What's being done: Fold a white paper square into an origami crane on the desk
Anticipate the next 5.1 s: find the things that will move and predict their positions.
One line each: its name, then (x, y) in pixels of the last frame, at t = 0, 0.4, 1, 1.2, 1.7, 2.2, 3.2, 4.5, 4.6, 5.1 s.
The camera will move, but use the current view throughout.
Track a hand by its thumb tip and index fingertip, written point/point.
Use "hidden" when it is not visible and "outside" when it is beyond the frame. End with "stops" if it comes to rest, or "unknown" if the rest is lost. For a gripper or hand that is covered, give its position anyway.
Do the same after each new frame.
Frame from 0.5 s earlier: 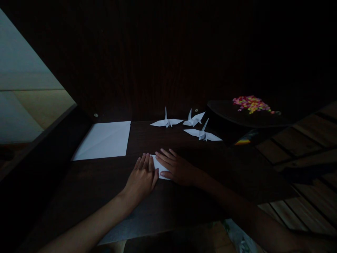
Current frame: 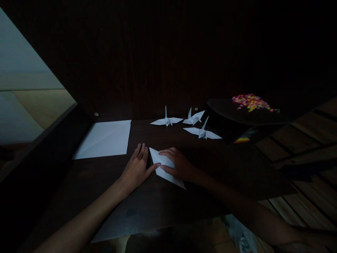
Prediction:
partly folded diamond-shaped white paper: (164, 167) (165, 169) (159, 164) (159, 162) (166, 175) (166, 182) (164, 182) (160, 187) (160, 189) (152, 172)
left hand: (158, 165)/(150, 148) (158, 162)/(157, 154) (155, 153)/(153, 155) (155, 153)/(153, 153) (165, 166)/(160, 172) (172, 173)/(170, 175) (174, 175)/(174, 170) (170, 164)/(171, 169) (170, 165)/(171, 171) (164, 163)/(162, 156)
right hand: (162, 168)/(157, 155) (163, 158)/(160, 152) (164, 157)/(165, 147) (164, 157)/(166, 145) (168, 149)/(168, 154) (168, 151)/(171, 159) (167, 151)/(170, 159) (165, 154)/(168, 162) (164, 154)/(168, 163) (165, 151)/(170, 156)

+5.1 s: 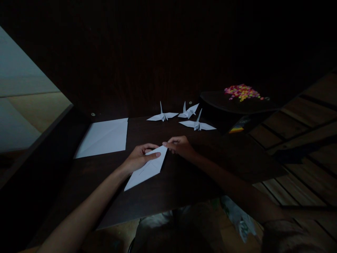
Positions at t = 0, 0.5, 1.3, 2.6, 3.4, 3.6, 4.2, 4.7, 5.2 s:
partly folded diamond-shaped white paper: (151, 164) (148, 160) (148, 156) (147, 155) (147, 154) (147, 153) stops
left hand: (162, 155)/(160, 150) (157, 153)/(157, 147) (162, 160)/(167, 151) (162, 158)/(166, 155) (163, 157)/(165, 154) (163, 157)/(165, 153) (156, 156)/(160, 154) (153, 160)/(156, 151) (154, 161)/(157, 151)
right hand: (162, 144)/(167, 149) (164, 146)/(170, 150) (167, 148)/(170, 151) (165, 151)/(169, 156) (166, 153)/(166, 155) (167, 153)/(165, 155) (162, 158)/(165, 158) stops

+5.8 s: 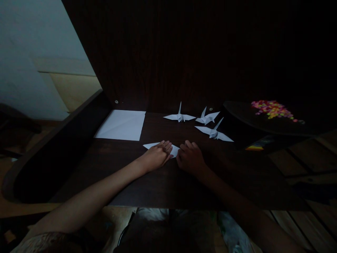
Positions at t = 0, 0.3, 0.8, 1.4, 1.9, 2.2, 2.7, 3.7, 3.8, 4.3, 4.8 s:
left hand: (172, 156)/(173, 148) (172, 156)/(173, 148) (175, 154)/(178, 150) (168, 153)/(171, 145) (158, 155)/(161, 148) (154, 154)/(159, 148) (156, 147)/(158, 148) (159, 146)/(161, 145) (159, 147)/(161, 145) (156, 145)/(158, 147) (151, 143)/(156, 141)
right hand: (177, 154)/(179, 156) (176, 154)/(168, 144) (177, 153)/(169, 140) (178, 154)/(168, 143) (179, 154)/(167, 142) (179, 153)/(167, 142) (179, 154)/(167, 142) (169, 153)/(167, 142) stops

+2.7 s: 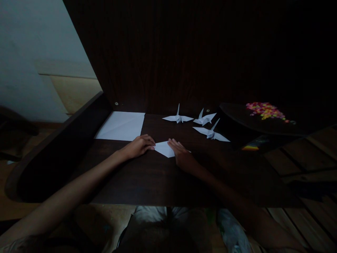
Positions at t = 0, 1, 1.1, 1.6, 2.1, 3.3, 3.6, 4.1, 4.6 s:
left hand: (155, 148)/(157, 148) (158, 147)/(160, 145) (158, 147)/(161, 145) (155, 146)/(157, 148) (151, 144)/(156, 142) (170, 158)/(172, 148) (171, 157)/(172, 149) (169, 158)/(168, 151) (161, 151)/(160, 147)
right hand: (178, 155)/(166, 142) (168, 153)/(166, 143) (168, 153)/(166, 142) (169, 153)/(165, 143) (169, 155)/(165, 142) (186, 146)/(178, 146) (178, 153)/(169, 148) (173, 158)/(168, 148) (173, 158)/(169, 149)

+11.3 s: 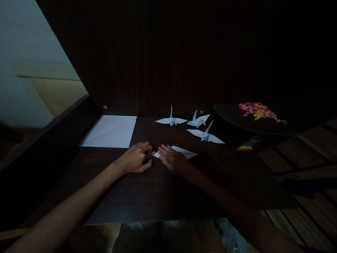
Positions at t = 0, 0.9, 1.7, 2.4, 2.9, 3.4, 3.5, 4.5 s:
partly folded diamond-shaped white paper: (173, 154) (174, 154) (172, 154) (162, 152) (163, 152) (163, 153) (163, 153) (160, 151)
left hand: (152, 161)/(155, 157) (158, 163)/(157, 159) (167, 172)/(165, 157) (158, 159)/(153, 152) (161, 159)/(163, 150) stops
right hand: (160, 158)/(155, 153) (162, 160)/(155, 152) (166, 160)/(158, 151) (163, 158)/(160, 149) (164, 158)/(160, 148) (170, 157)/(170, 150) (171, 157)/(172, 151) (161, 165)/(157, 154)

